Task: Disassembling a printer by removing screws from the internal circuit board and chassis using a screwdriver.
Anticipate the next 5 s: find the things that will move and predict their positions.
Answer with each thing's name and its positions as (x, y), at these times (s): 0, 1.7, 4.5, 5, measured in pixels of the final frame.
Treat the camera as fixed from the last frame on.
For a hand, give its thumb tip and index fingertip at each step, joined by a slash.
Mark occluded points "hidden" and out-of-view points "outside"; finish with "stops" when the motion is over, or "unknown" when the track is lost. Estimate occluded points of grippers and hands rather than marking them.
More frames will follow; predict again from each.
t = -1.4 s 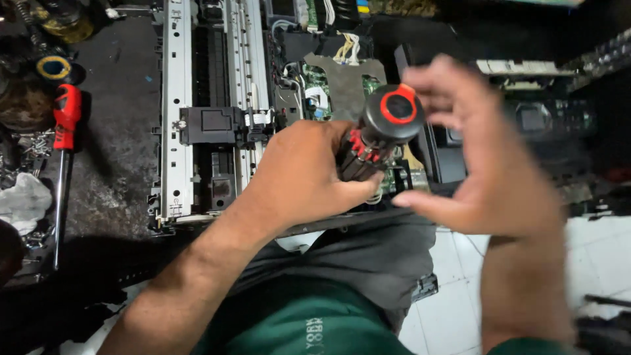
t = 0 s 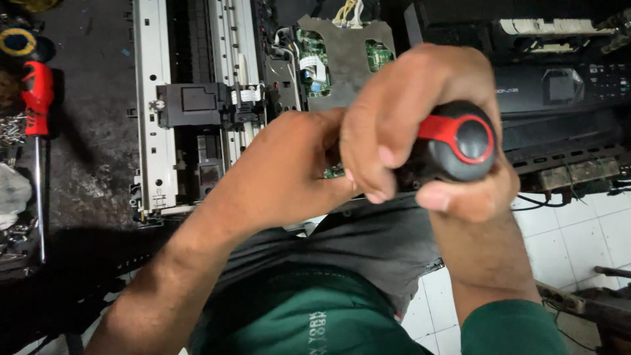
black and red multi-bit screwdriver: (434, 146) (376, 138) (429, 131) (410, 122)
left hand: (360, 176)/(361, 161) (347, 158)/(320, 154) (412, 170)/(392, 112) (390, 176)/(373, 131)

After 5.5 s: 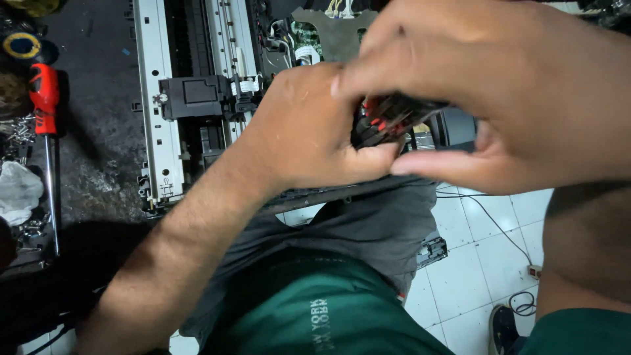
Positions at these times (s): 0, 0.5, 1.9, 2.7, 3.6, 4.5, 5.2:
black and red multi-bit screwdriver: (394, 113) (404, 92) (402, 93) (381, 122) (391, 84) (394, 94) (395, 89)
left hand: (400, 149)/(354, 114) (398, 148)/(361, 108) (380, 135)/(365, 92) (381, 144)/(351, 119) (375, 144)/(339, 118) (384, 152)/(346, 127) (385, 144)/(351, 115)
right hand: (380, 150)/(357, 67) (364, 130)/(425, 68) (390, 124)/(408, 54) (389, 147)/(350, 77) (357, 120)/(414, 52) (379, 147)/(381, 72) (369, 124)/(423, 67)

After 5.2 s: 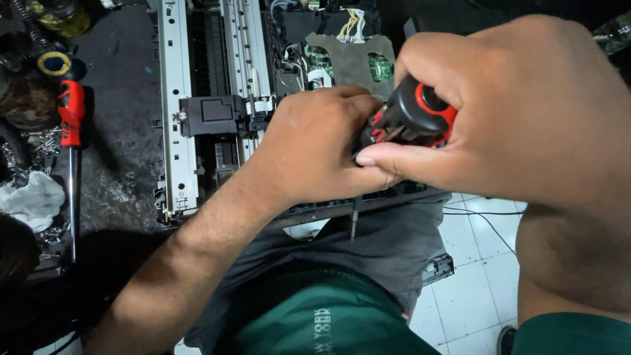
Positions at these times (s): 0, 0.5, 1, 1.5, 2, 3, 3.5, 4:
black and red multi-bit screwdriver: (404, 118) (409, 118) (408, 134) (408, 135) (399, 142) (410, 129) (405, 132) (404, 131)
left hand: (393, 170)/(361, 141) (394, 167)/(366, 142) (401, 185)/(368, 153) (398, 177)/(364, 148) (389, 171)/(370, 142) (389, 176)/(345, 151) (387, 178)/(345, 155) (382, 180)/(349, 157)
right hand: (378, 150)/(430, 100) (386, 147)/(423, 103) (382, 173)/(401, 110) (399, 174)/(401, 116) (404, 175)/(365, 117) (392, 154)/(406, 118) (383, 160)/(403, 116) (383, 156)/(405, 114)

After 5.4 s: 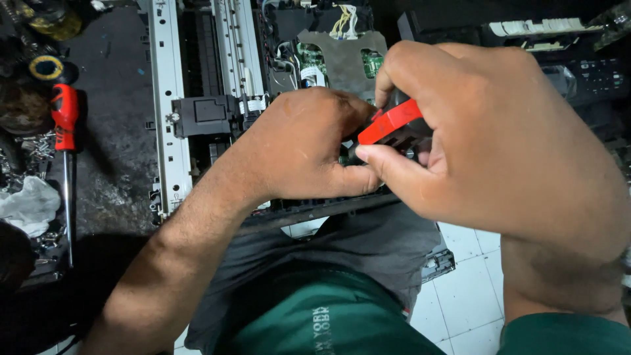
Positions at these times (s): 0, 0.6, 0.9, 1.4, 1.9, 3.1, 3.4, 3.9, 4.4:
black and red multi-bit screwdriver: (394, 123) (400, 97) (503, 78) (495, 77) (483, 88) (460, 126) (515, 101) (522, 59) (538, 88)
left hand: (376, 173)/(339, 152) (372, 159)/(346, 138) (255, 119)/(275, 116) (273, 143)/(287, 171) (381, 76)/(377, 97) (431, 169)/(373, 148) (279, 121)/(306, 128) (258, 141)/(281, 134) (277, 136)/(285, 144)
right hand: (374, 151)/(395, 104) (348, 121)/(369, 68) (486, 69)/(513, 38) (551, 58)/(514, 62) (516, 71)/(486, 63) (450, 158)/(450, 131) (572, 87)/(543, 70) (527, 73)/(533, 36) (583, 106)/(567, 41)

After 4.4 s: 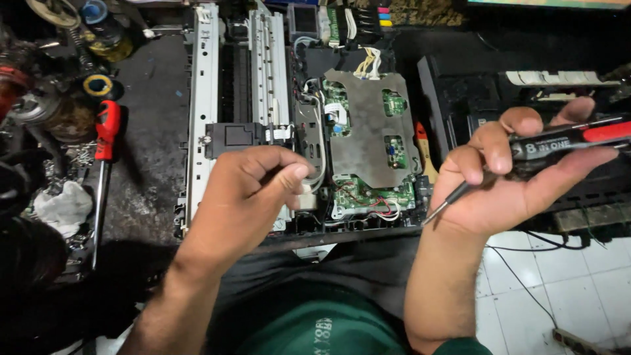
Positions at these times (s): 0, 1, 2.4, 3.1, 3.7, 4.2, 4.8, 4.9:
black and red multi-bit screwdriver: (557, 146) (572, 172) (534, 135) (444, 115) (426, 116) (415, 117) (408, 125) (409, 126)
left hand: (306, 169)/(312, 177) (367, 201)/(364, 179) (372, 191)/(369, 168) (295, 171)/(308, 146) (293, 172)/(307, 155) (295, 173)/(308, 159) (322, 165)/(341, 145) (329, 159)/(346, 135)
right hand: (601, 167)/(586, 107) (611, 185)/(572, 121) (509, 163)/(473, 118) (402, 137)/(391, 114) (388, 128)/(382, 112) (374, 132)/(371, 114) (362, 144)/(362, 127) (362, 147)/(363, 129)

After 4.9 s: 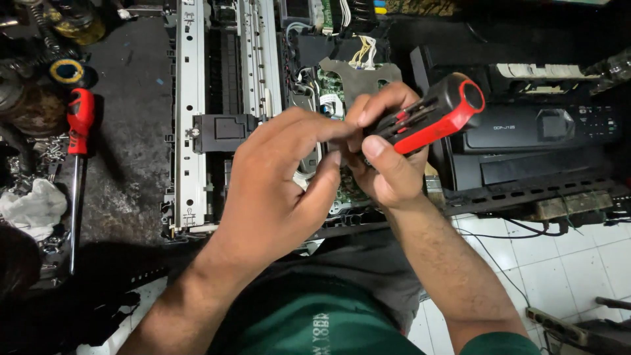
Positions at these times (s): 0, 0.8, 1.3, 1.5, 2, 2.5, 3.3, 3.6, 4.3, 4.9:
black and red multi-bit screwdriver: (419, 118) (392, 108) (392, 113) (410, 113) (400, 108) (382, 97) (390, 123) (399, 99) (402, 120) (402, 117)
left hand: (334, 154)/(353, 128) (406, 136)/(408, 101) (404, 141)/(423, 104) (411, 144)/(371, 23) (389, 170)/(381, 128) (383, 160)/(360, 111) (386, 172)/(397, 131) (393, 161)/(391, 106) (388, 166)/(397, 124) (393, 168)/(397, 127)
right hand: (369, 140)/(369, 121) (372, 171)/(373, 137) (404, 163)/(436, 57) (384, 138)/(401, 58) (428, 140)/(383, 90) (380, 116)/(358, 85) (394, 149)/(398, 87) (376, 169)/(377, 105) (372, 161)/(390, 101) (360, 154)/(435, 108)

